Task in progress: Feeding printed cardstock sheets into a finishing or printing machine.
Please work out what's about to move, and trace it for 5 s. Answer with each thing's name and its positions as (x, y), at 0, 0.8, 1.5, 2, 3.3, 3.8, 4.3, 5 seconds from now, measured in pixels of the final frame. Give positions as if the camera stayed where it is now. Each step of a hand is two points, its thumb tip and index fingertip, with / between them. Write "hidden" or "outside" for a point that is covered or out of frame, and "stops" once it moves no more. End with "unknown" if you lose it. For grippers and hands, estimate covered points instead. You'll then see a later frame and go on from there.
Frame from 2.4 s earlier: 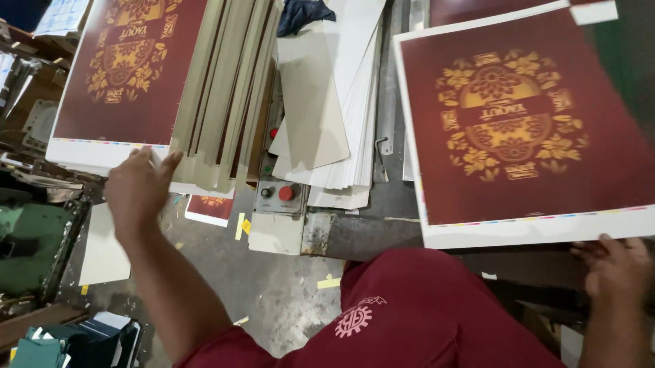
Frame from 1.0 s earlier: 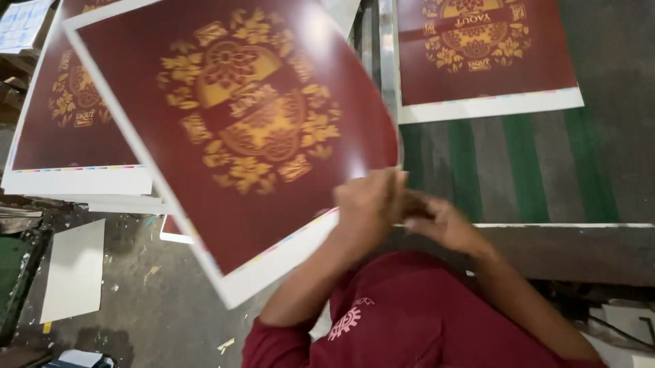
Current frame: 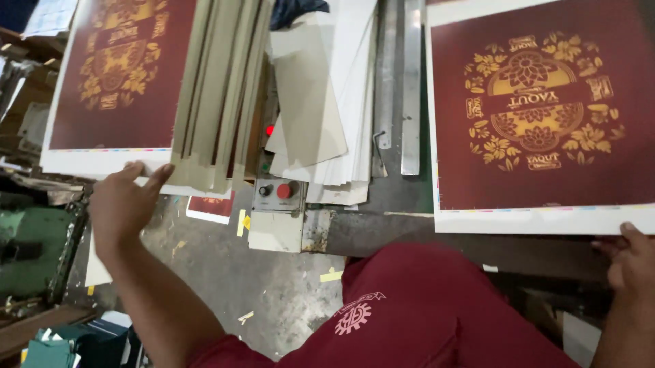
maroon and gold printed sheet: (537, 110) (527, 61) (527, 61) (527, 61) (527, 61) hidden hidden hidden
maroon and gold printed sheet: (121, 66) (114, 71) (326, 92) (494, 101) (540, 24) (540, 24) (540, 24) hidden
maroon and gold printed sheet: hidden (121, 73) (121, 73) (121, 73) (276, 85) (443, 71) (564, 86) (576, 63)
maroon and gold printed sheet: hidden hidden hidden hidden hidden (286, 55) (286, 55) (174, 25)
left hand: (170, 166)/(144, 175) (119, 151)/(126, 165) (464, 190)/(443, 183) (211, 128)/(194, 131) (308, 165)/(312, 166) (437, 148)/(432, 124) (211, 142)/(188, 134) (186, 153)/(188, 169)
right hand: (619, 229)/(621, 223) (570, 184)/(589, 171) (437, 196)/(436, 189) (573, 213)/(581, 200) (466, 175)/(463, 158) (478, 172)/(470, 166) (609, 198)/(615, 189) (614, 159)/(626, 148)

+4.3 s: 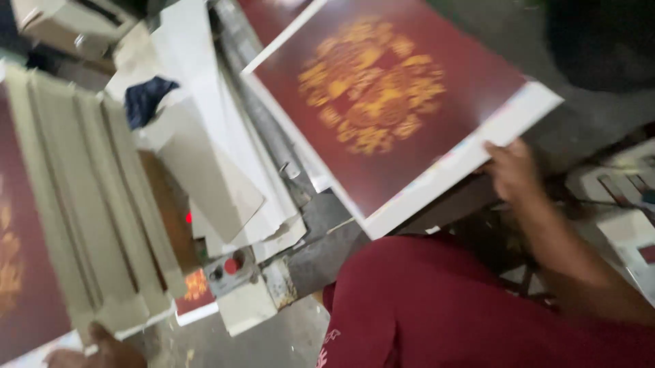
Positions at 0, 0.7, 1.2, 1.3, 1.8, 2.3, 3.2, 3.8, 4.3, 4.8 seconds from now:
maroon and gold printed sheet: (379, 94) (373, 75) (286, 98) (286, 98) (286, 98) (286, 98) hidden hidden hidden hidden
maroon and gold printed sheet: (18, 245) (4, 259) (93, 283) (122, 236) (301, 137) (390, 107) (357, 71) (357, 71) (357, 71) hidden
left hand: (105, 321)/(80, 327) (96, 335)/(106, 349) (262, 249)/(256, 255) (295, 230)/(294, 227) (187, 266)/(163, 261) (96, 340)/(68, 354) (49, 365)/outside (81, 332)/(81, 352) (76, 334)/(79, 335) (51, 331)/(64, 333)
right hand: (487, 144)/(487, 133) (468, 113)/(472, 99) (372, 201)/(365, 185) (346, 244)/(328, 208) (416, 173)/(410, 168) (513, 163)/(515, 146) (444, 126)/(443, 126) unknown

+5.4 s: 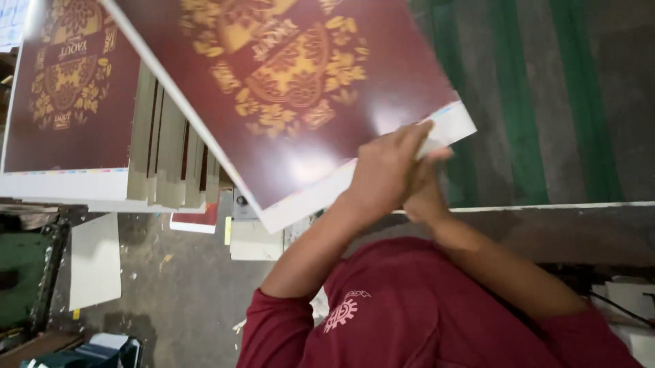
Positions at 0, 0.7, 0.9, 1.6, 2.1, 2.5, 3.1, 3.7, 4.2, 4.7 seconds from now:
maroon and gold printed sheet: (287, 66) (499, 0) outside outside outside hidden hidden hidden hidden hidden
maroon and gold printed sheet: (72, 77) (72, 77) (72, 77) (98, 99) (335, 39) (456, 39) outside outside hidden hidden
maroon and gold printed sheet: hidden hidden hidden outside outside outside (28, 94) (273, 66) (482, 72) (479, 58)
maroon and gold printed sheet: hidden hidden hidden hidden hidden hidden outside outside outside (42, 89)
left hand: (433, 151)/(422, 124) (137, 195)/(101, 198) (129, 200)/(106, 203) (300, 156)/(294, 144) (165, 155)/(161, 151) (115, 197)/(93, 203) (67, 211)/(83, 224) (390, 166)/(372, 156) (119, 184)/(91, 191) (78, 199)/(79, 204)
right hand: (393, 176)/(393, 159) (546, 84)/(550, 75) (535, 55)/(537, 48) (346, 165)/(339, 137) (475, 126)/(478, 114) (554, 138)/(563, 124) (525, 96)/(530, 90) (394, 174)/(394, 165) (567, 171)/(568, 158) (534, 139)/(538, 130)

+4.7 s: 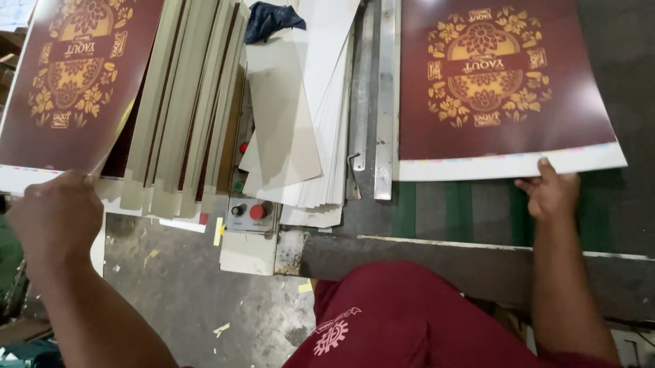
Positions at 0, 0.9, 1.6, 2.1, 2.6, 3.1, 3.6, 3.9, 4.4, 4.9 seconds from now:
maroon and gold printed sheet: (493, 77) outside outside hidden hidden hidden hidden hidden hidden hidden
maroon and gold printed sheet: (80, 70) (231, 110) (504, 113) (496, 95) (422, 50) (422, 50) (422, 50) hidden hidden hidden
maroon and gold printed sheet: hidden (59, 61) (59, 61) (83, 64) (101, 87) (263, 95) (463, 97) (514, 116) (500, 87) (483, 38)
maroon and gold printed sheet: hidden hidden hidden hidden outside outside outside outside (97, 76) outside
left hand: (85, 185)/(84, 190) (426, 181)/(415, 170) (137, 182)/(109, 191) (95, 176)/(88, 187) (185, 174)/(191, 179) (410, 174)/(393, 171) (148, 154)/(128, 150) (133, 181)/(100, 193) (93, 172)/(92, 176) (186, 183)/(188, 179)
right hand: (541, 159)/(545, 152) (398, 199)/(399, 188) (569, 209)/(580, 197) (544, 178)/(551, 169) (490, 174)/(492, 162) (399, 191)/(399, 176) (542, 201)/(546, 190) (581, 223)/(591, 213) (549, 175)/(556, 166) (483, 184)/(485, 170)

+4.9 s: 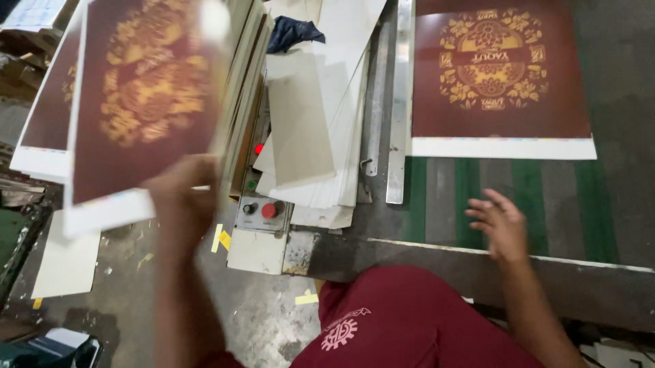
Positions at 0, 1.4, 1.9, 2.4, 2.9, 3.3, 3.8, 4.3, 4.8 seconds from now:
maroon and gold printed sheet: (152, 87) (513, 137) (507, 106) (523, 64) (523, 64) (523, 64) hidden hidden hidden
maroon and gold printed sheet: (46, 112) (46, 112) (123, 61) (231, 105) (380, 116) (489, 133) (521, 128) (520, 82) (520, 82)
maroon and gold printed sheet: hidden hidden hidden (119, 66) (119, 66) (119, 66) (119, 66) (128, 70) (208, 101)
left hand: (208, 175)/(210, 172) (136, 164)/(122, 165) (104, 155)/(103, 168) (337, 187)/(335, 192) (385, 185)/(370, 177) (165, 141)/(157, 138) (146, 168)/(126, 177) (112, 173)/(106, 183) (293, 164)/(296, 170)
right hand: (487, 203)/(489, 190) (575, 245)/(588, 232) (555, 194)/(561, 183) (426, 211)/(421, 192) (466, 208)/(462, 200) (557, 237)/(572, 224) (566, 231)/(577, 222) (548, 201)/(553, 191) (440, 198)/(438, 180)

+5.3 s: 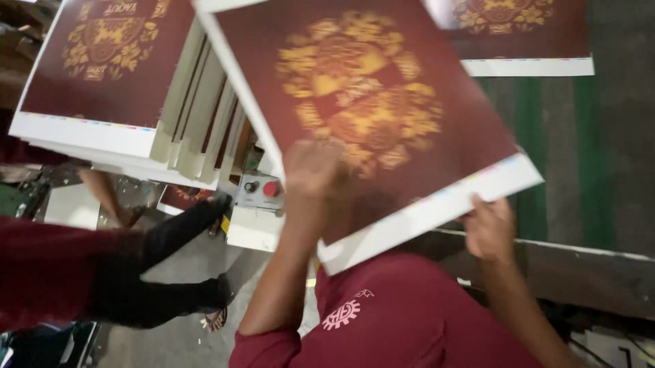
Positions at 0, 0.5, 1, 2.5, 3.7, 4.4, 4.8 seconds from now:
maroon and gold printed sheet: (363, 107) (509, 124) (514, 105) outside hidden hidden hidden
maroon and gold printed sheet: (107, 49) (107, 49) (132, 41) (461, 99) outside stops
maroon and gold printed sheet: hidden hidden hidden (88, 38) (112, 42) (181, 99) (349, 80)
left hand: (345, 165)/(340, 157) (176, 161)/(127, 158) (142, 171)/(145, 178) (174, 146)/(127, 134) (138, 152)/(132, 168) (345, 182)/(338, 176) (311, 208)/(304, 191)
right hand: (472, 196)/(475, 180) (581, 238)/(595, 224) (562, 201)/(573, 191) (544, 213)/(554, 201) (571, 167)/(578, 158) (370, 209)/(362, 182) (440, 196)/(441, 187)

